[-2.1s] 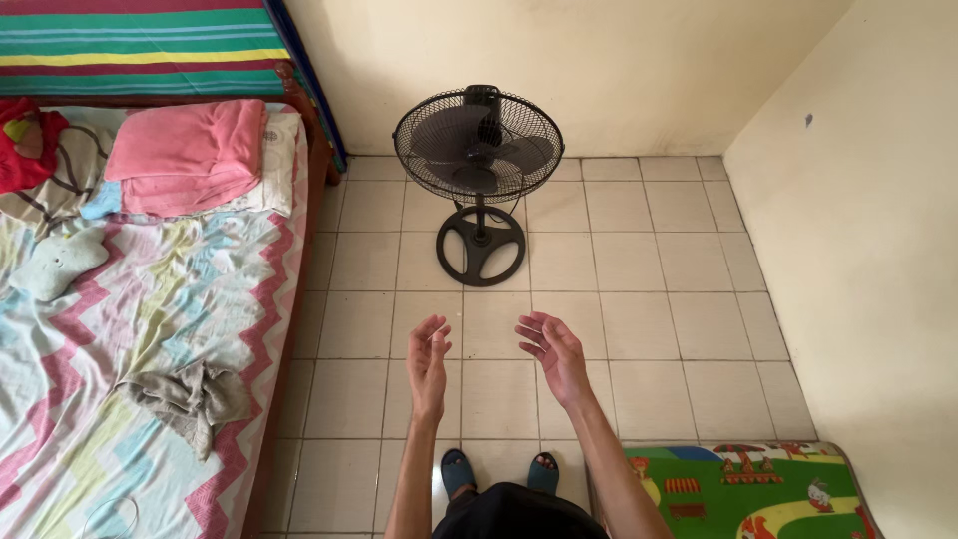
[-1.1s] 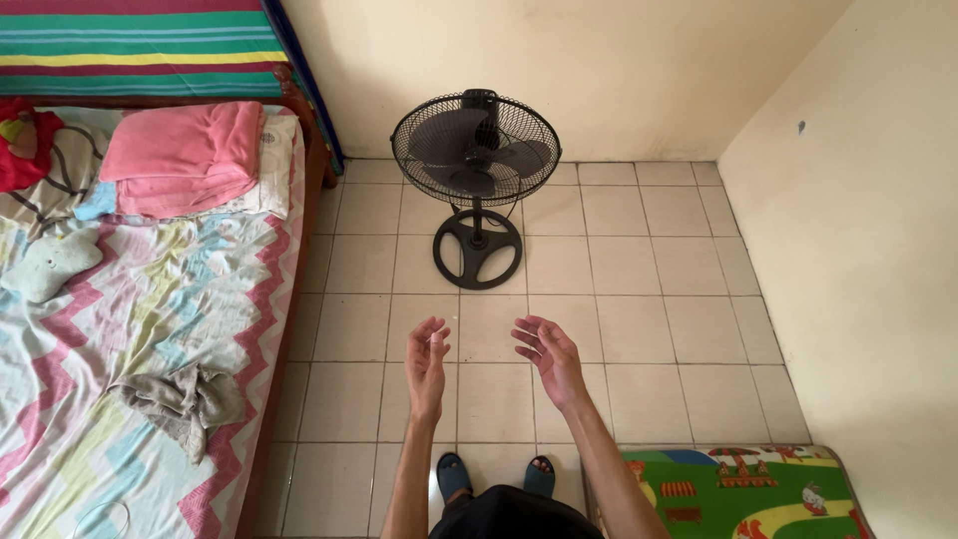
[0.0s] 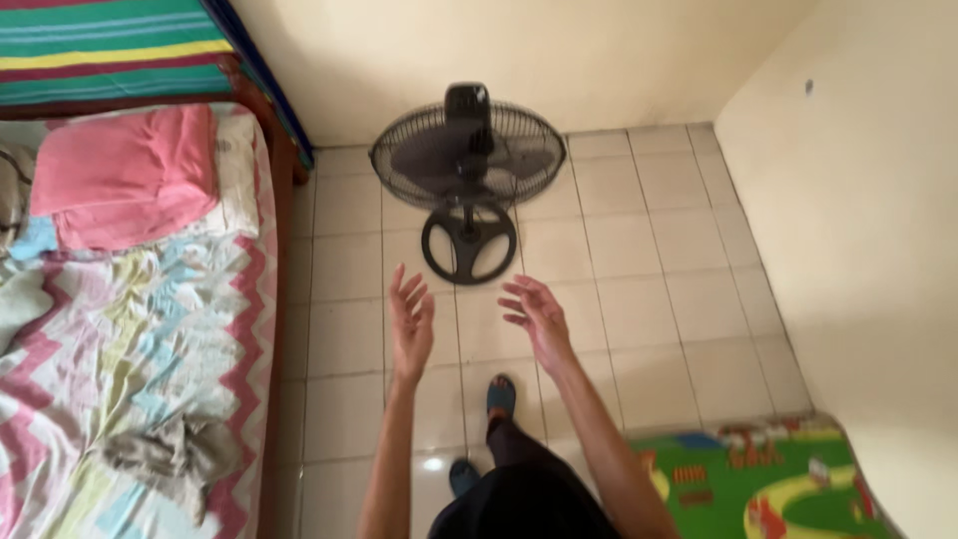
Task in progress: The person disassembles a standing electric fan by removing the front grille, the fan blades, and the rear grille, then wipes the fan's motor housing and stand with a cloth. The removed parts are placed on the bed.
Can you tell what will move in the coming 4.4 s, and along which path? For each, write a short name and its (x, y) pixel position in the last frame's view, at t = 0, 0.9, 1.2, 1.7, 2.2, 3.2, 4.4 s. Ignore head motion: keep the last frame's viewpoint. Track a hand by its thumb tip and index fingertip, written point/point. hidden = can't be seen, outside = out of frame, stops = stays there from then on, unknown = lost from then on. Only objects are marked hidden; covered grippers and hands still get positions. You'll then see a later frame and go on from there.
black wire front fan grille: (469, 168) (469, 168) (473, 175) (474, 173) (480, 187) (477, 188) (474, 181)
black standing fan: (469, 162) (469, 162) (476, 172) stops
left hand: (428, 297)/(402, 270) (402, 145)/(389, 123) (403, 133)/(401, 134) (397, 122)/(396, 135) (380, 156)/(379, 184) (379, 158)/(382, 176) (447, 95)/(434, 96)
right hand: (524, 295)/(515, 280) (530, 152)/(554, 123) (529, 139)/(549, 117) (521, 111)/(544, 105) (572, 133)/(578, 136) (574, 150)/(572, 155) (571, 176)/(578, 179)

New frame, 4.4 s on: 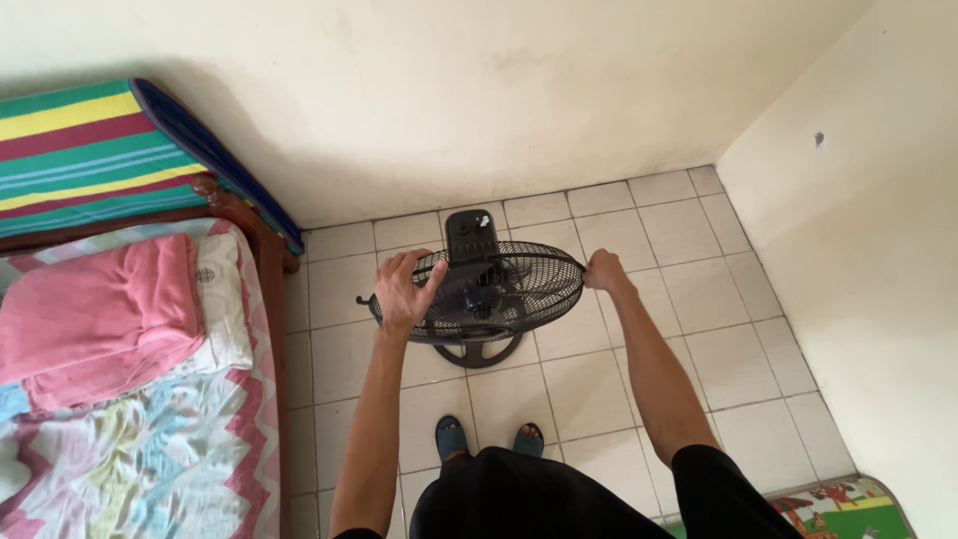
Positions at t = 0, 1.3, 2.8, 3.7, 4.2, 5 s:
black wire front fan grille: (479, 302) (480, 310) (474, 305) (462, 308) (454, 309) (454, 310)
left hand: (445, 262)/(428, 255) (445, 267)/(427, 259) (440, 259)/(422, 250) (563, 264)/(564, 247) (537, 306)/(545, 275) (541, 314)/(552, 289)
right hand: (582, 275)/(590, 277) (586, 290)/(583, 297) (581, 282)/(578, 291) (573, 284)/(570, 275) (571, 271)/(570, 271) (567, 288)/(578, 301)

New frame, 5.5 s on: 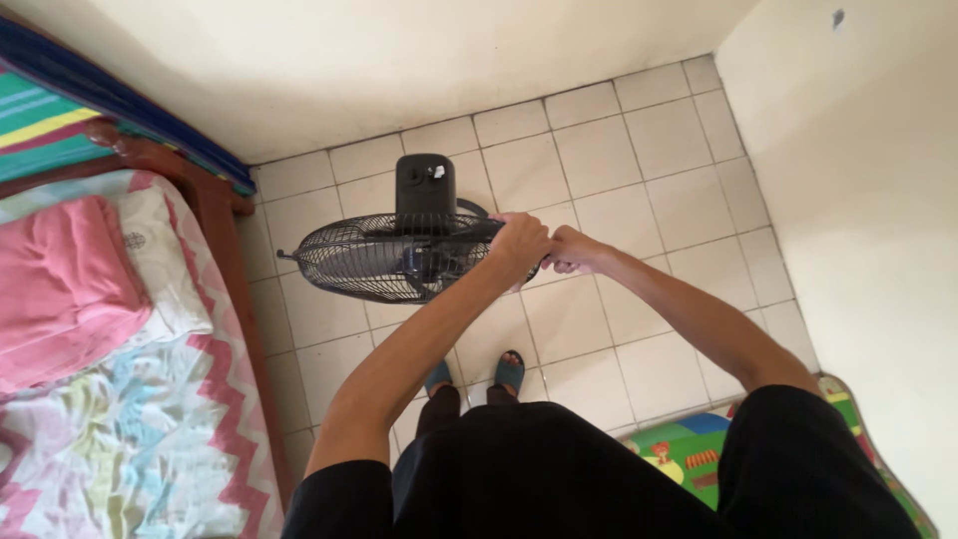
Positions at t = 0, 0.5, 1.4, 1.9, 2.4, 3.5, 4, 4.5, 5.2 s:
black wire front fan grille: (412, 273) (430, 267) (449, 296) (463, 290) (469, 292) (434, 285) (435, 296) (435, 291) (421, 278)
black standing fan: (422, 240) (429, 233) (447, 251) (457, 246) (459, 250) (436, 240) (437, 247) (439, 248) (424, 244)
left hand: (510, 286)/(531, 258) (289, 253)/(286, 247) (353, 272)/(378, 262) (354, 265)/(378, 255) (336, 266)/(361, 259) (331, 264)/(356, 259) (329, 264)/(355, 259) (324, 259)/(342, 260) (289, 274)/(304, 257)
right hand: (543, 252)/(550, 265) (555, 234)/(542, 236) (524, 246)/(510, 243) (519, 250)/(506, 247) (525, 243)/(513, 240) (527, 237)/(518, 233) (528, 239)/(520, 235) (520, 253)/(514, 249) (548, 251)/(542, 252)

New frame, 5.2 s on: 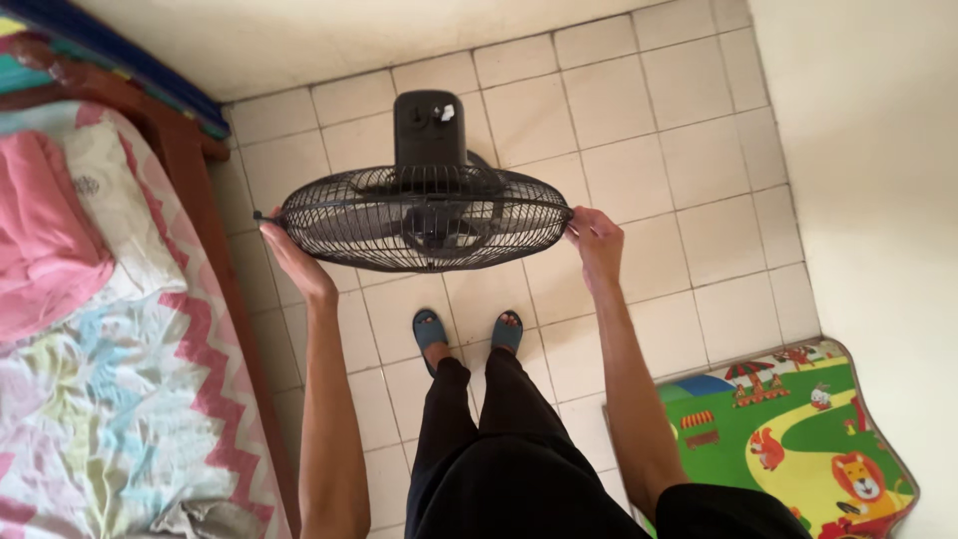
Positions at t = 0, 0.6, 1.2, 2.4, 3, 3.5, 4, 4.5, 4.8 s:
black wire front fan grille: (427, 237) (423, 234) (424, 237) (456, 218) (459, 221) (452, 223) (455, 226) (452, 301) (389, 390)
black standing fan: (431, 195) (432, 188) (433, 199) (451, 167) (459, 167) (455, 165) (454, 170) (457, 161) (457, 161)
left hand: (263, 227)/(282, 204) (263, 217)/(287, 210) (268, 210)/(294, 207) (297, 248)/(314, 242) (304, 250)/(298, 241) (305, 254)/(304, 240) (305, 249)/(306, 240) (259, 331)/(298, 314) (270, 461)/(267, 429)
right hand: (578, 208)/(570, 209) (565, 219)/(566, 237) (571, 234)/(569, 251) (590, 168)/(558, 170) (580, 198)/(566, 186) (588, 192)/(573, 183) (592, 192)/(588, 185) (606, 252)/(571, 253) (494, 301)/(471, 297)

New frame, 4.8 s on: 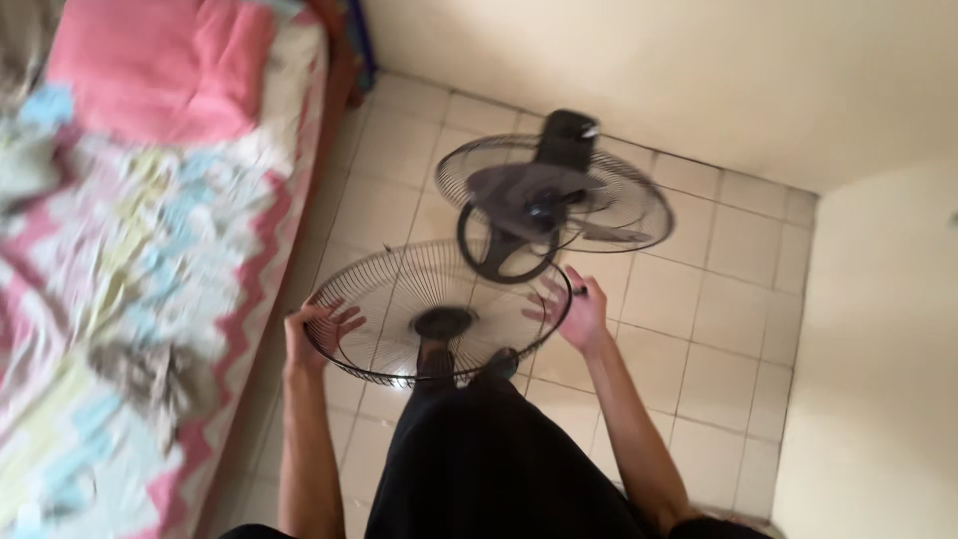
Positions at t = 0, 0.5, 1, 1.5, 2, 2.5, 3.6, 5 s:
black wire front fan grille: (440, 316) (243, 330) (136, 306) (136, 273) (156, 270) stops
black standing fan: (551, 192) (551, 192) (551, 192) (551, 192) (551, 192) (551, 192) (551, 192) (556, 235)
small round black blade cap: (539, 222) (539, 222) (539, 222) (539, 222) (539, 222) (539, 222) (532, 249) (540, 249)
left hand: (322, 309)/(329, 289) (146, 463)/(87, 433) (83, 412)/(62, 405) (94, 347)/(103, 352) (151, 309)/(146, 310) (362, 256)/(368, 248) (523, 202)/(520, 157) (520, 186)/(513, 151)
right hand: (578, 281)/(558, 272) (414, 236)/(380, 252) (237, 266)/(235, 236) (209, 250)/(201, 222) (204, 246)/(212, 230) (424, 246)/(423, 240) (545, 253)/(526, 254) (545, 248)/(537, 254)

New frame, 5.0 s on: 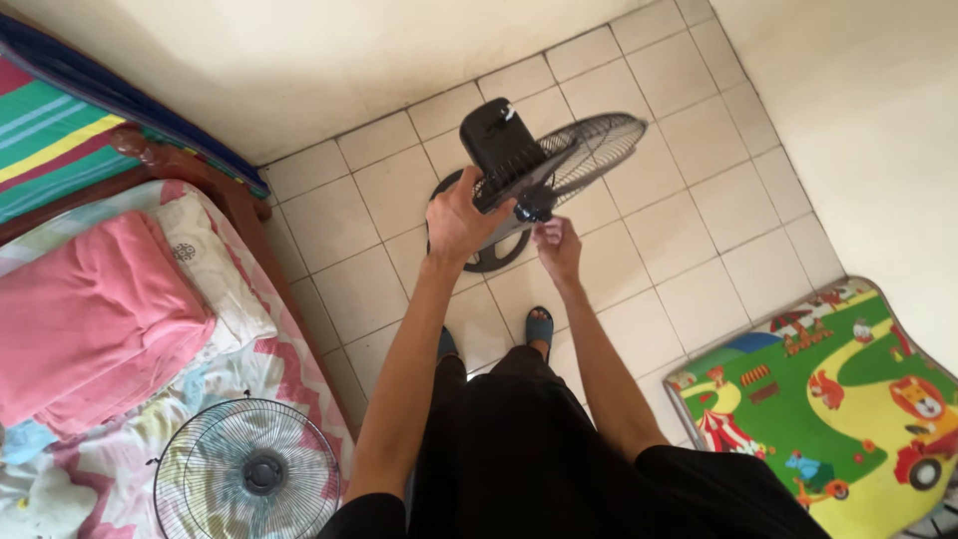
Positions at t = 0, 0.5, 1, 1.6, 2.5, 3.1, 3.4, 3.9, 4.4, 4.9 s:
black standing fan: (524, 180) (524, 181) (518, 182) (517, 184) (523, 185) (528, 189) (532, 188) (535, 188) (535, 190) (537, 207)
small round black blade cap: (543, 219) (545, 221) (543, 218) (538, 220) (536, 222) (540, 222) (547, 222) (551, 218) (524, 248) (468, 310)
left hand: (511, 200)/(481, 175) (517, 204)/(487, 180) (515, 207)/(482, 181) (511, 208)/(476, 181) (515, 209)/(479, 181) (518, 209)/(481, 181) (520, 210)/(484, 183) (520, 211)/(484, 184) (515, 213)/(476, 179) (458, 320)/(448, 307)
right hand: (548, 215)/(543, 224) (571, 224)/(539, 237) (547, 216)/(534, 228) (564, 207)/(528, 224) (546, 216)/(530, 224) (550, 214)/(537, 222) (541, 221)/(552, 216) (545, 216)/(549, 212) (527, 244)/(515, 235) (471, 308)/(456, 289)

